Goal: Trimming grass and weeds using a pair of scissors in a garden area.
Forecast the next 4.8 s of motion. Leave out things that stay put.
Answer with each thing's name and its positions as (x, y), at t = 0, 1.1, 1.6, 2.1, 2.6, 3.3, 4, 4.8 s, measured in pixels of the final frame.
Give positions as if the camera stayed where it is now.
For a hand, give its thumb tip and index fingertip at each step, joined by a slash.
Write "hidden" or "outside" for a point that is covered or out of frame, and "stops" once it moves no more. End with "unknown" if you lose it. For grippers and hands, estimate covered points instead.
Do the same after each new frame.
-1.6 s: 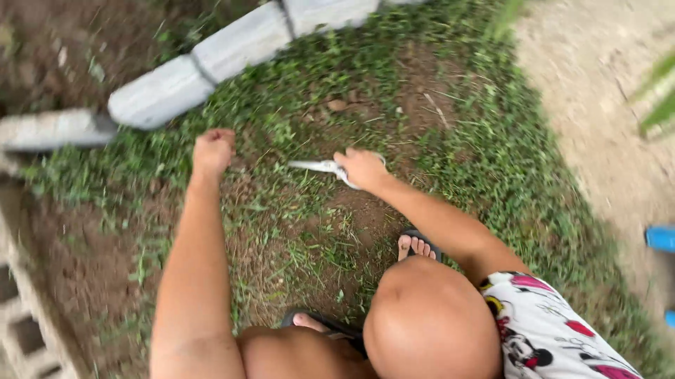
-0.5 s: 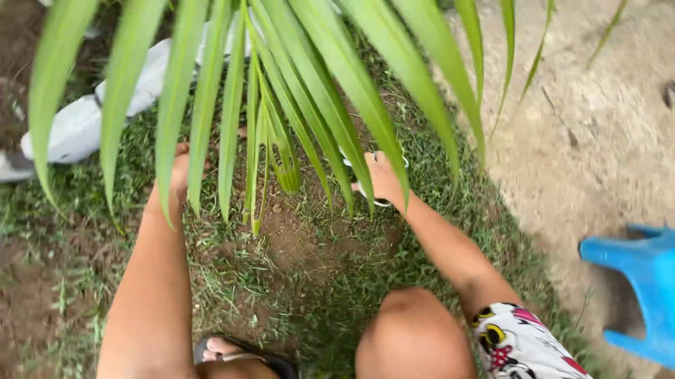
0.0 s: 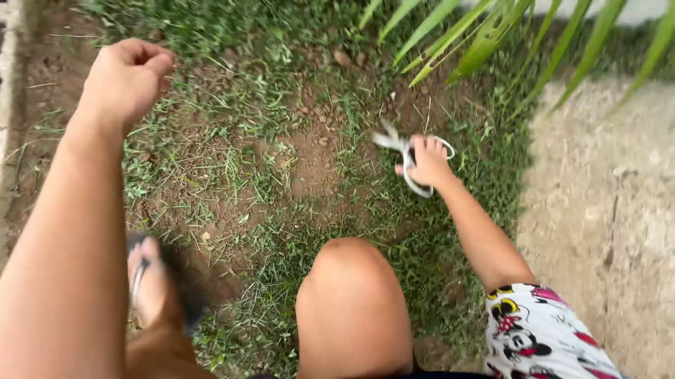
white scissors: (407, 151) (373, 264) (401, 282) (429, 305) (412, 278) (346, 309) (363, 294) (388, 283)
left hand: (175, 64)/(173, 67) (304, 188)/(309, 183) (307, 203)/(314, 199) (313, 214)/(318, 208) (322, 219)/(325, 213) (392, 271)/(395, 264) (291, 189)/(296, 183) (277, 196)/(283, 188)
right hand: (391, 162)/(409, 136) (368, 278)/(376, 269) (376, 281)/(416, 287) (407, 300)/(438, 310) (399, 279)/(418, 275) (335, 325)/(353, 302) (352, 314)/(371, 291) (374, 296)/(404, 280)

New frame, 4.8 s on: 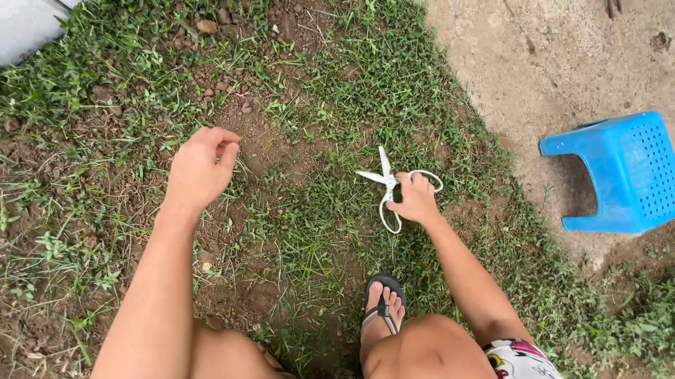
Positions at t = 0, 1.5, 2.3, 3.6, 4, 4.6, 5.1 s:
white scissors: (391, 183) (332, 168) (335, 157) (363, 214) (341, 229) (307, 227) (448, 203)
left hand: (232, 146)/(233, 139) (230, 153)/(230, 147) (218, 163)/(219, 159) (227, 160)/(227, 156) (242, 159)/(241, 155) (241, 177)/(240, 175) (258, 175)/(257, 168)
right hand: (388, 202)/(402, 170) (330, 189)/(336, 159) (345, 176)/(339, 147) (355, 229)/(362, 209) (344, 250)/(350, 222) (303, 249)/(312, 219) (437, 218)/(456, 198)

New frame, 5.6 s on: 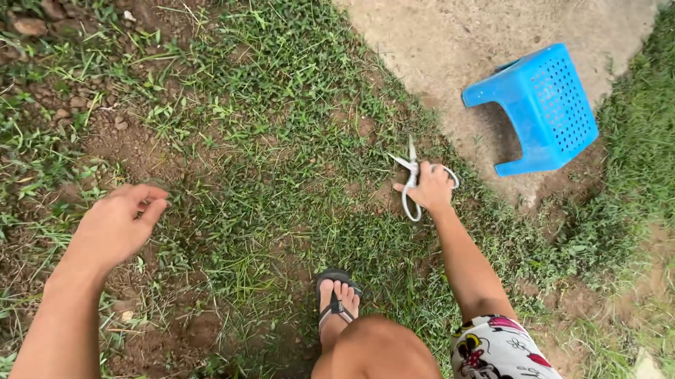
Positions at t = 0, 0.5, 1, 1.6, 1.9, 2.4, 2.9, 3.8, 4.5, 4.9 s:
white scissors: (415, 173) (433, 181) (404, 166) (398, 169) (396, 160) (384, 122) (398, 156) (370, 170) (356, 120) (334, 107)
left hand: (162, 203)/(162, 195) (166, 199)/(167, 192) (164, 199)/(164, 192) (161, 200)/(161, 192) (146, 205)/(144, 198) (148, 203)/(147, 198) (158, 194)/(159, 189) (143, 208)/(143, 201) (144, 206)/(144, 201) (140, 202)/(141, 197)
right hand: (394, 186)/(424, 168) (415, 190)/(437, 180) (384, 179)/(416, 166) (377, 185)/(406, 167) (381, 170)/(403, 166) (364, 143)/(396, 118) (379, 170)/(402, 146) (355, 188)/(378, 161) (349, 139)/(364, 109) (332, 125)/(346, 106)

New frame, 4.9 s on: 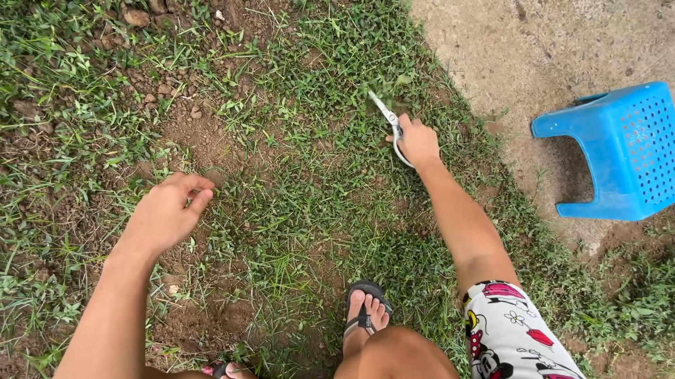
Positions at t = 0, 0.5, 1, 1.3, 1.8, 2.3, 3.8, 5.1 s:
white scissors: (393, 122) (363, 108) (362, 111) (311, 107) (332, 97) (281, 87) (407, 193) (462, 315)
left hand: (209, 193)/(209, 188) (210, 192)/(211, 186) (207, 192)/(207, 188) (198, 196)/(198, 191) (189, 198)/(189, 193) (167, 206)/(171, 198) (174, 215)/(175, 203) (353, 224)/(357, 217)
right hand: (389, 140)/(405, 123) (357, 136)/(374, 103) (348, 132)/(366, 108) (297, 135)/(321, 99) (316, 115)/(336, 89) (284, 106)/(292, 89) (396, 211)/(412, 188) (451, 328)/(473, 311)

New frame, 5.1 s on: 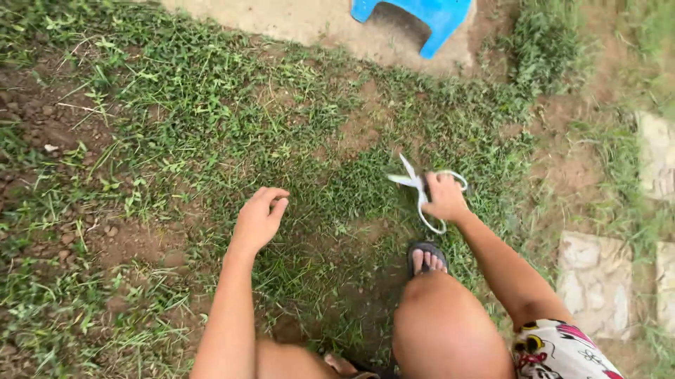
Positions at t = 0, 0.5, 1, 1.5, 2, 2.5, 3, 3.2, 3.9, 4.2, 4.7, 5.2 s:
white scissors: (420, 185) (376, 178) (350, 177) (411, 127) (401, 120) (382, 102) (367, 62) (349, 59) (312, 58) (327, 63) (317, 124) (328, 116)
left hand: (285, 198)/(286, 191) (275, 199)/(273, 192) (299, 185)/(293, 180) (297, 189)/(292, 185) (289, 204)/(284, 199) (282, 213)/(276, 210) (239, 289)/(231, 280) (264, 295)/(254, 284) (289, 299)/(276, 286) (291, 292)/(278, 277) (298, 267)/(286, 253) (289, 263)/(280, 252)
right hand: (421, 200)/(424, 176) (374, 191)/(383, 174) (359, 189)/(356, 172) (410, 147)/(418, 122) (390, 137)/(403, 119) (376, 112)/(387, 97) (370, 86)/(368, 51) (357, 84)/(353, 54) (315, 81)/(321, 52) (322, 87)/(329, 58) (322, 150)/(315, 114) (323, 135)/(330, 117)

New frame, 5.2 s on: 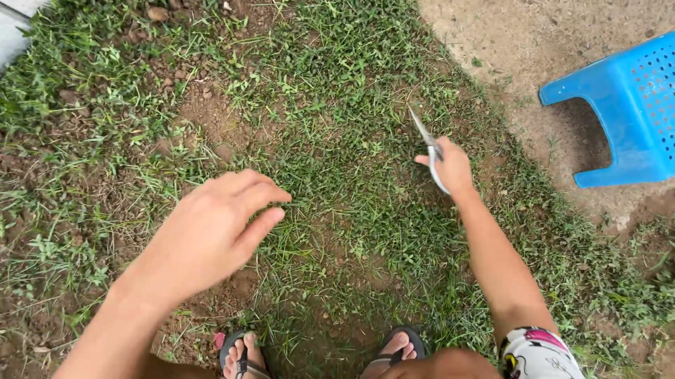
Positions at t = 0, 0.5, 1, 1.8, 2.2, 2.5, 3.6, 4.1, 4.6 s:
white scissors: (432, 147) (392, 164) (347, 199) (331, 224) (298, 242) (343, 219) (420, 261) (417, 282) (386, 273)
left hand: (280, 217)/(283, 202) (250, 219)/(248, 203) (239, 218)/(239, 204) (216, 224)/(214, 213) (224, 228)/(223, 215) (235, 222)/(234, 210) (307, 202)/(309, 189) stops
right hand: (414, 158)/(434, 150) (381, 176)/(394, 163) (351, 205)/(355, 196) (320, 246)/(338, 228) (299, 267)/(305, 233) (332, 246)/(347, 222) (417, 281)/(431, 258) (415, 297)/(422, 273) (395, 282)/(394, 271)

